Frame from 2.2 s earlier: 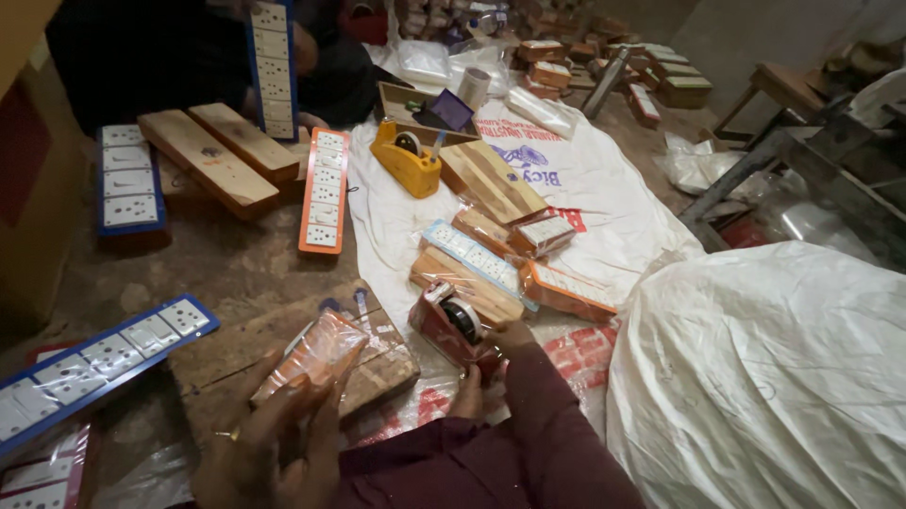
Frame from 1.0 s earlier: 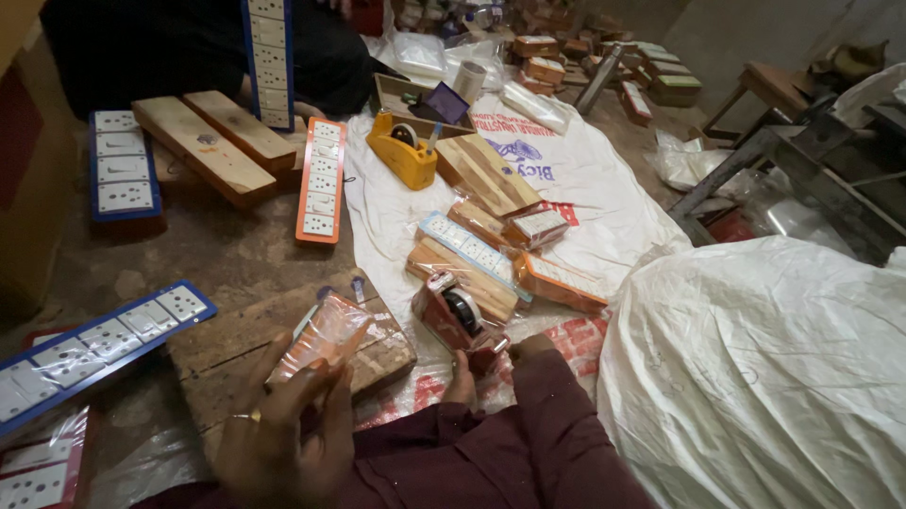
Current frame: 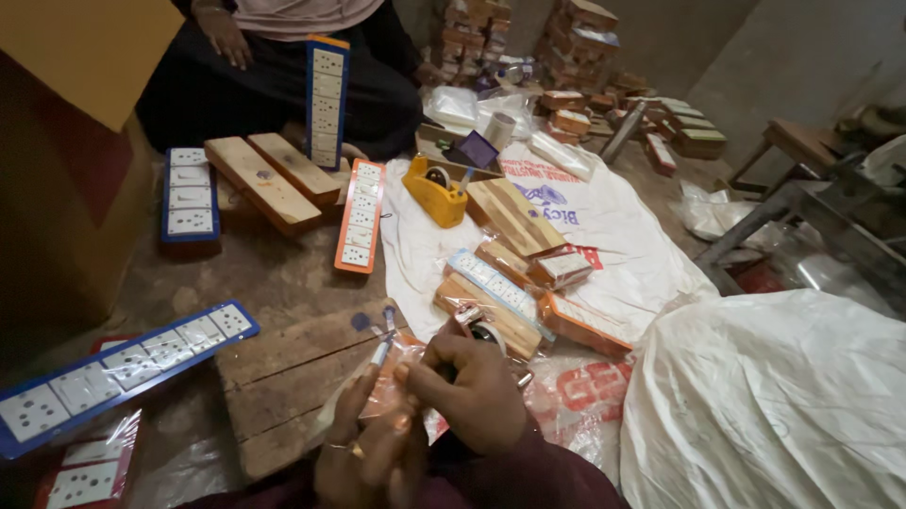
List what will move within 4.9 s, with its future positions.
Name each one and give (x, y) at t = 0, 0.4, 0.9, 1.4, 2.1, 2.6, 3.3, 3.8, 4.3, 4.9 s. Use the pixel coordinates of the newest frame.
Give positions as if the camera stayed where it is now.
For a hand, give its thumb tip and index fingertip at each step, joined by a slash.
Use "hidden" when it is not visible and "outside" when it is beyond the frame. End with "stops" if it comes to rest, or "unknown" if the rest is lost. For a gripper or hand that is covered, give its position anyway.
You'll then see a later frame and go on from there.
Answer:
blue-faced wooden switchboard in plastic wrap: (389, 382) (403, 366) (437, 388) (405, 339) (354, 349) (376, 369) (386, 366) (369, 344) (389, 362) (394, 370)
left hand: (415, 396)/(399, 419) (425, 392)/(392, 388) (436, 427)/(412, 382) (398, 419)/(347, 322) (387, 400)/(291, 298) (397, 432)/(302, 314) (401, 394)/(318, 307) (385, 378)/(302, 293) (408, 392)/(320, 302) (418, 400)/(342, 303)
right hand: (408, 374)/(421, 388) (432, 371)/(418, 386) (388, 415)/(380, 404) (388, 407)/(404, 353) (485, 390)/(482, 386) (419, 420)/(429, 389) (528, 344)/(527, 343) (547, 398)/(544, 389) (488, 370)/(486, 369) (417, 359)/(390, 362)

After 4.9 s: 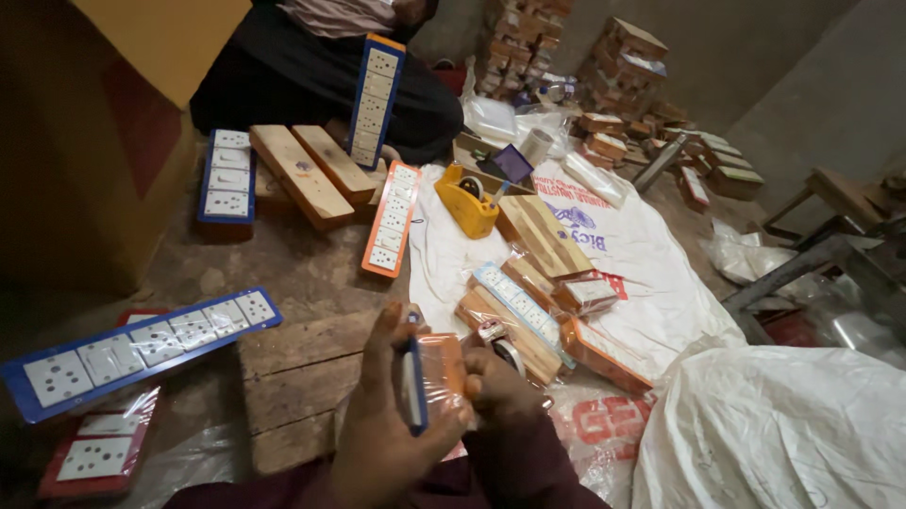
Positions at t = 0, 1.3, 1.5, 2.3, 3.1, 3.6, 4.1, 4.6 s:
blue-faced wooden switchboard in plastic wrap: (436, 379) (393, 364) (400, 364) (421, 382) (421, 385) (386, 370) (395, 378) (384, 383)
left hand: (460, 412)/(392, 305) (413, 390)/(334, 299) (414, 392)/(337, 300) (433, 403)/(361, 311) (462, 424)/(430, 341) (463, 423)/(480, 397) (481, 457)/(514, 442) (492, 464)/(513, 460)
right hand: (460, 371)/(429, 370) (511, 422)/(515, 425) (516, 464)/(498, 462) (404, 421)/(439, 349) (558, 352)/(553, 351) (570, 395)/(574, 405) (538, 412)/(528, 407) (481, 425)/(488, 452)

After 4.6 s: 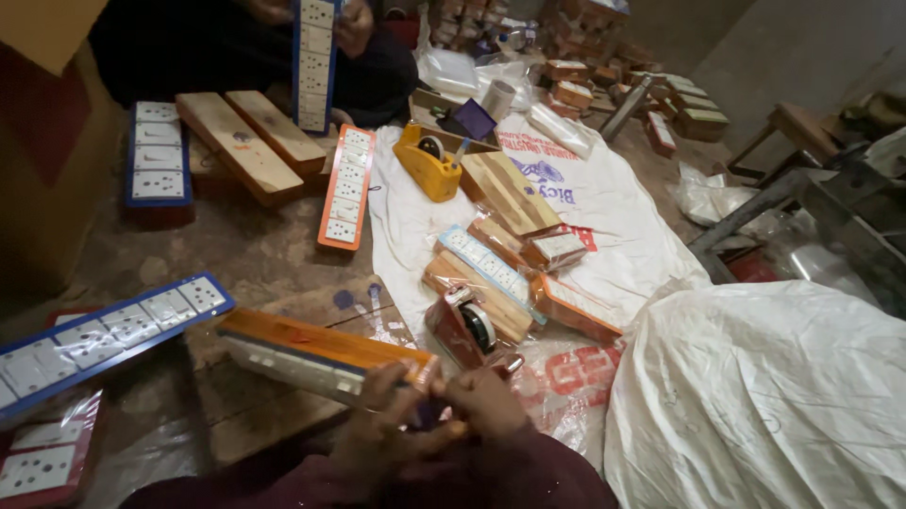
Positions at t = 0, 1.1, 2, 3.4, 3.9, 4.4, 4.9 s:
blue-faced wooden switchboard in plastic wrap: (328, 361) (333, 339) (353, 341) (278, 390) (298, 376) stops
left hand: (446, 429)/(462, 425) (331, 383)/(319, 315) (344, 368)/(325, 320) (314, 373)/(313, 326) (323, 371)/(310, 321) (327, 356)/(309, 306) (331, 365)/(313, 304)
right hand: (439, 389)/(448, 415) (512, 338)/(516, 338) (409, 378)/(404, 375) (502, 341)/(504, 348) (486, 389)/(492, 393) (334, 341)/(348, 352) (356, 362)/(381, 359)

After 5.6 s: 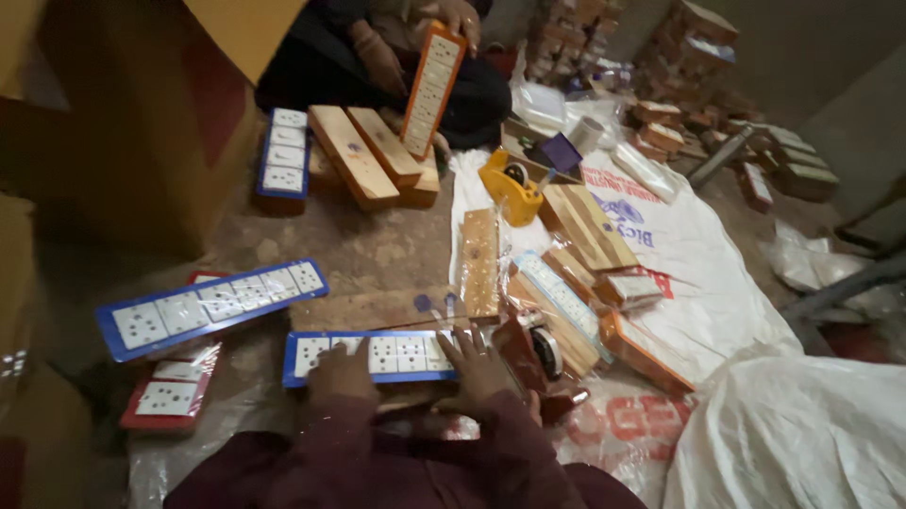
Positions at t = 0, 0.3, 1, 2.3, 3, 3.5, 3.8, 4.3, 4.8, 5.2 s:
blue-faced wooden switchboard in plastic wrap: (375, 358) (369, 356) (152, 266) stops
blue-faced wooden switchboard in plastic wrap: (478, 263) (478, 263) (478, 263) (472, 257) (449, 342) (319, 360) (339, 360) (349, 354) (388, 352) (400, 348)
left hand: (371, 385)/(368, 336) (323, 375)/(296, 324) (346, 298)/(322, 271) (411, 332)/(389, 298) (435, 385)/(424, 322) (363, 359)/(376, 334) (372, 376)/(387, 331) (346, 344)/(357, 319) (273, 331)/(281, 317) (263, 346)/(255, 319)
right hand: (440, 412)/(445, 337) (437, 415)/(440, 344) (376, 294)/(386, 269) (479, 329)/(457, 314) (476, 357)/(467, 333) (451, 353)/(442, 360) (464, 347)/(457, 355) (481, 331)/(474, 335) (518, 314)/(512, 320) (536, 316)/(529, 314)

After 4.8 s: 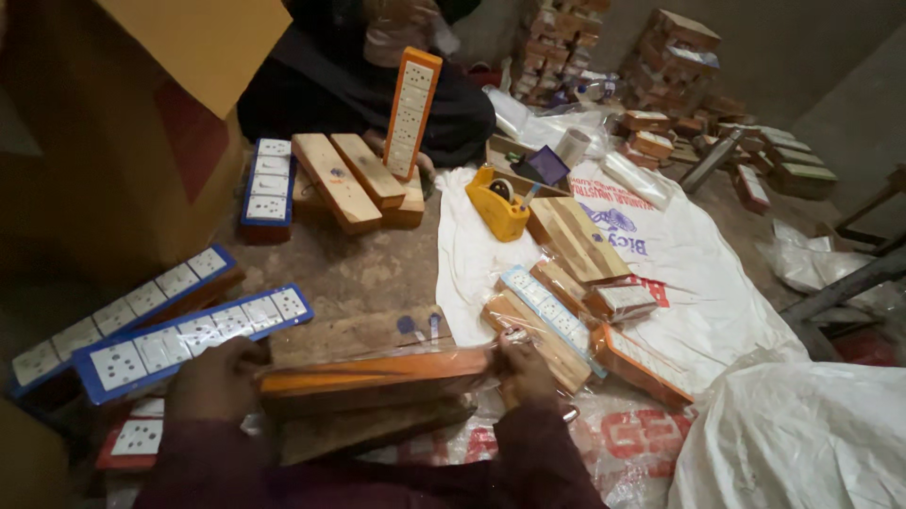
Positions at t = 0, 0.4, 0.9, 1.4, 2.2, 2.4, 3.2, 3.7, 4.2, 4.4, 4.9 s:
blue-faced wooden switchboard in plastic wrap: (377, 382) (393, 375) (353, 391) (357, 398) (357, 383) (358, 382) (362, 388) (357, 397) (352, 404) stops
left hand: (252, 369)/(262, 353) (242, 384)/(236, 357) (380, 375)/(394, 348) (363, 395)/(392, 362) (359, 371)/(401, 337) (367, 356)/(405, 330) (270, 348)/(272, 331) (382, 360)/(378, 325) (376, 389)/(380, 343) (373, 387)/(380, 344) (383, 385)/(385, 342)
right hand: (509, 337)/(503, 343) (528, 338)/(521, 336) (496, 350)/(492, 336) (426, 389)/(423, 366) (464, 356)/(464, 350) (452, 352)/(446, 337) (411, 392)/(404, 375) (407, 399)/(406, 389) (422, 395)/(423, 378) (501, 364)/(508, 359) (548, 360)/(552, 361)

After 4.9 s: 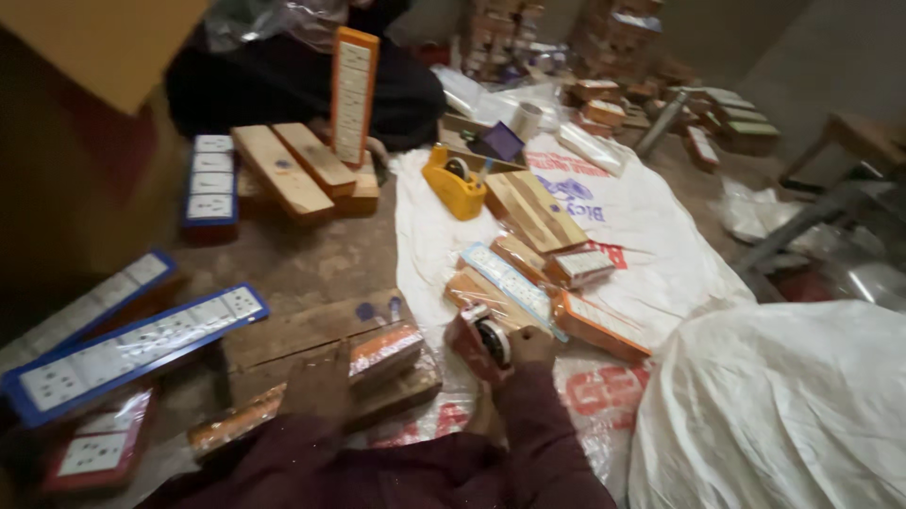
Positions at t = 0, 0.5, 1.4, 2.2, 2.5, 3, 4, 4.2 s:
blue-faced wooden switchboard in plastic wrap: (311, 393) (305, 400) (312, 401) (322, 387) (356, 377) (332, 383) (336, 370) (336, 372)
left hand: (349, 376)/(347, 333) (347, 372)/(345, 328) (355, 374)/(346, 327) (374, 389)/(354, 324) (328, 399)/(325, 347) (299, 403)/(293, 342) (334, 401)/(316, 343) (333, 396)/(309, 338)
right hand: (512, 333)/(517, 334) (536, 372)/(541, 378) (392, 355)/(396, 368) (409, 398)/(394, 344) (431, 386)/(417, 334) (519, 354)/(527, 349) (393, 393)/(390, 389) (342, 371)/(354, 385)

